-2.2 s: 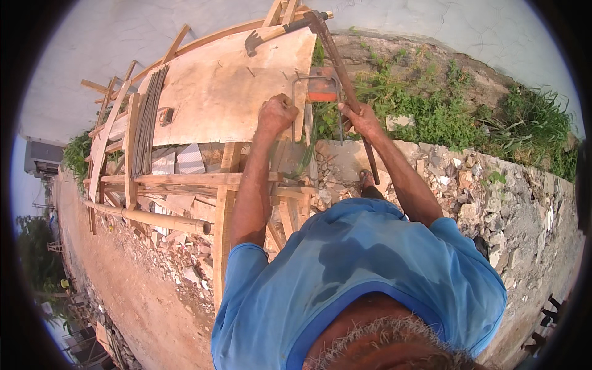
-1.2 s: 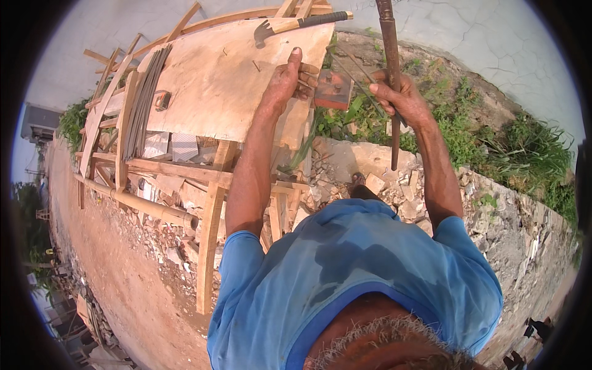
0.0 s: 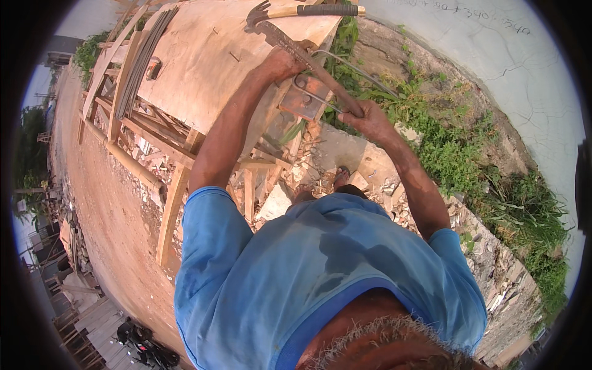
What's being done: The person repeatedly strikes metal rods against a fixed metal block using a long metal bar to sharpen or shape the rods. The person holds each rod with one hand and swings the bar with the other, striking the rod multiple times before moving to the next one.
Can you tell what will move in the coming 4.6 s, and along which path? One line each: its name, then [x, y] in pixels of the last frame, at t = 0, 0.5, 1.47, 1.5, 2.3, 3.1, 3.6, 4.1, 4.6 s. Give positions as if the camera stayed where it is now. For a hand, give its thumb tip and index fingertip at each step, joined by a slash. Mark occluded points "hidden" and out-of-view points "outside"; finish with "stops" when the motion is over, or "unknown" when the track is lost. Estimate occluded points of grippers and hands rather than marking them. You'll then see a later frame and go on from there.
long rusty metal bending bar: [326, 79] [318, 89] [380, 104] [385, 104] [404, 93] [410, 96] [414, 139] [397, 178] [402, 178]
thin bent steel rod: [313, 55] [349, 71] [315, 102] [316, 102] [358, 78] [359, 77] [367, 75] [371, 71] [376, 72]
left hand: [308, 61]/[312, 47] [350, 65]/[340, 60] [358, 74]/[344, 69] [359, 74]/[345, 69] [360, 73]/[344, 68] [358, 74]/[343, 68] [356, 66]/[355, 59] [364, 62]/[363, 52] [370, 63]/[373, 52]
right hand: [341, 119]/[346, 116] [341, 127]/[344, 121] [393, 144]/[399, 142] [404, 146]/[410, 144] [410, 98]/[425, 95] [456, 94]/[468, 96] [459, 164]/[464, 170] [418, 228]/[419, 232] [423, 228]/[426, 233]

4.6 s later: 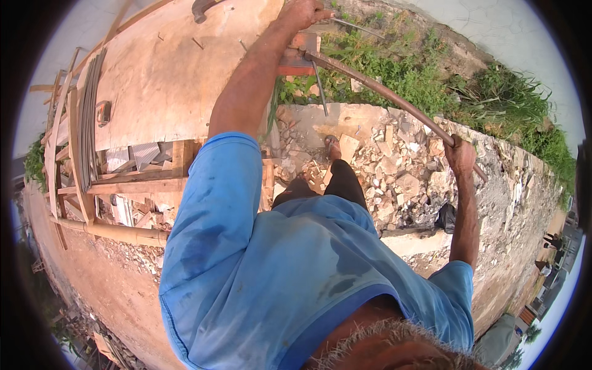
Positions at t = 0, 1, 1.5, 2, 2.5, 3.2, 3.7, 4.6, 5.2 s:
long rusty metal bending bar: [403, 105] [383, 138] [383, 143] [390, 134] outside outside outside [299, 40] [300, 40]
thin bent steel rod: [335, 20] [337, 18] [335, 17] [323, 18] [275, 32] outside outside [276, 13] [298, 62]
left hand: [328, 13]/[324, 5] [331, 12]/[329, 4] [330, 10]/[329, 2] [324, 14]/[308, 12] [319, 10]/[305, 18] outside outside [280, 8]/[273, 11] [305, 20]/[296, 19]
right hand: [446, 138]/[450, 142] [407, 196]/[411, 200] [410, 196]/[413, 200] [411, 163]/[417, 167] [381, 15]/[384, 21] outside outside [337, 49]/[329, 39] [345, 67]/[342, 66]

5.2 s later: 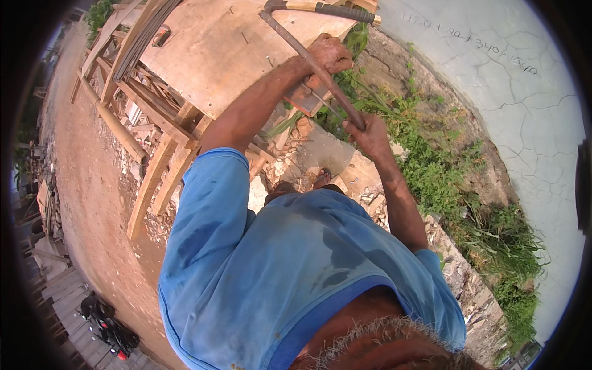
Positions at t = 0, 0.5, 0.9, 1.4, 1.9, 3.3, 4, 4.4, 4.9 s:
long rusty metal bending bar: [327, 80] [374, 100] [407, 127] [405, 95] [407, 103] [395, 168] [367, 190] [350, 204] [340, 202]
thin bent steel rod: [319, 96] [315, 96] [330, 109] [330, 111] [327, 106] [332, 111] [334, 88] [333, 84] [332, 82]
left hand: [348, 65]/[343, 60] [354, 69]/[350, 64] [356, 70]/[348, 68] [357, 70]/[349, 68] [359, 70]/[352, 68] [365, 57]/[367, 54] [372, 61]/[373, 57] [372, 63]/[371, 59] [370, 65]/[367, 59]
right hand: [346, 125]/[348, 122] [393, 148]/[399, 147] [424, 142]/[431, 141] [425, 94]/[428, 91] [429, 104]/[432, 101] [398, 182]/[412, 191] [362, 204]/[380, 216] [342, 209]/[355, 225] [331, 210]/[338, 229]

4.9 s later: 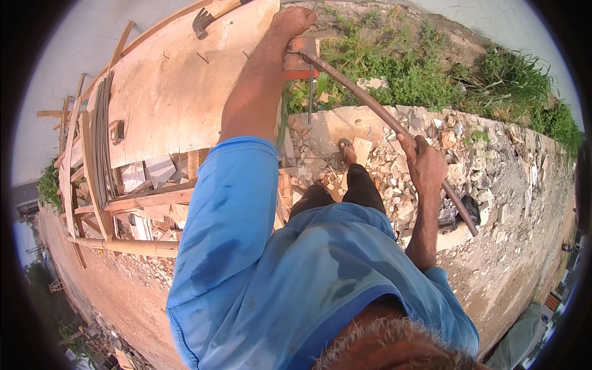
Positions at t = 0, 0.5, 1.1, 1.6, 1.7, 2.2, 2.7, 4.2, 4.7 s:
long rusty metal bending bar: [398, 129] [396, 119] [329, 14] [314, 15] [321, 16] [325, 13] [295, 25] [344, 70] [339, 70]
thin bent steel rod: [298, 53] [279, 46] [273, 45] [268, 51] [276, 46] [308, 35] [311, 62] [271, 59] [275, 52]
left hand: [316, 15]/[308, 16] [300, 23]/[295, 26] [289, 18]/[291, 13] [271, 21]/[275, 30] [283, 13]/[288, 22] [340, 62]/[332, 59] [326, 69]/[319, 79] [262, 35]/[255, 33] [276, 25]/[275, 20]
right hand: [399, 140]/[414, 154] [405, 133]/[414, 138] [313, 9]/[313, 16] outside/[297, 3] outside/[303, 3] [305, 16]/[300, 23] [276, 33]/[283, 37] [327, 78]/[322, 85] [322, 79]/[320, 87]

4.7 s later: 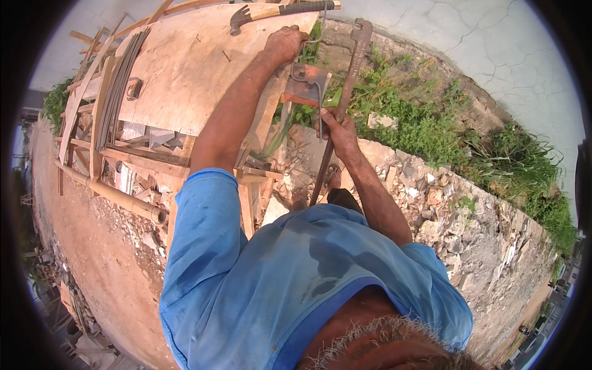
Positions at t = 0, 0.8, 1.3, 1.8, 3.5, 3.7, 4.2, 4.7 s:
long rusty metal bending bar: [342, 106] [334, 110] [417, 99] [365, 141] [352, 183] [349, 184] [372, 153] [407, 150]
thin bent steel rod: [293, 70] [299, 72] [301, 74] [302, 72] [308, 73] [308, 70] [300, 61] [342, 91]
left hand: [304, 44]/[306, 39] [330, 54]/[328, 47] [333, 55]/[331, 50] [336, 53]/[332, 47] [340, 56]/[341, 49] [339, 55]/[341, 48] [334, 44]/[331, 44] [375, 57]/[371, 54]
right hand: [324, 110]/[320, 115] [313, 115]/[311, 120] [412, 103]/[402, 101] [369, 156]/[371, 166] [358, 204]/[359, 222] [353, 205]/[353, 222] [380, 189]/[382, 201] [405, 163]/[404, 176]

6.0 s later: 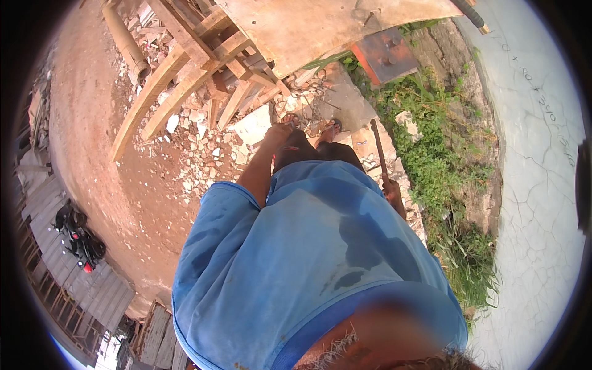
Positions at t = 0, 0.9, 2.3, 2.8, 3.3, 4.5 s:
long rusty metal bending bar: [384, 168] [311, 164] [308, 172] [310, 172] [322, 165] hidden
thin bent steel rod: [301, 109] [323, 101] [337, 92] [282, 73] hidden hidden
left hand: [293, 131]/[290, 130] [313, 110]/[315, 103] [346, 89]/[344, 89] [270, 59]/[267, 62] [309, 139]/[308, 136] outside
right hand: [384, 173]/[383, 187] [306, 172]/[304, 179] [302, 181]/[298, 190] [305, 180]/[301, 189] [319, 168]/[313, 176] [360, 187]/[360, 187]

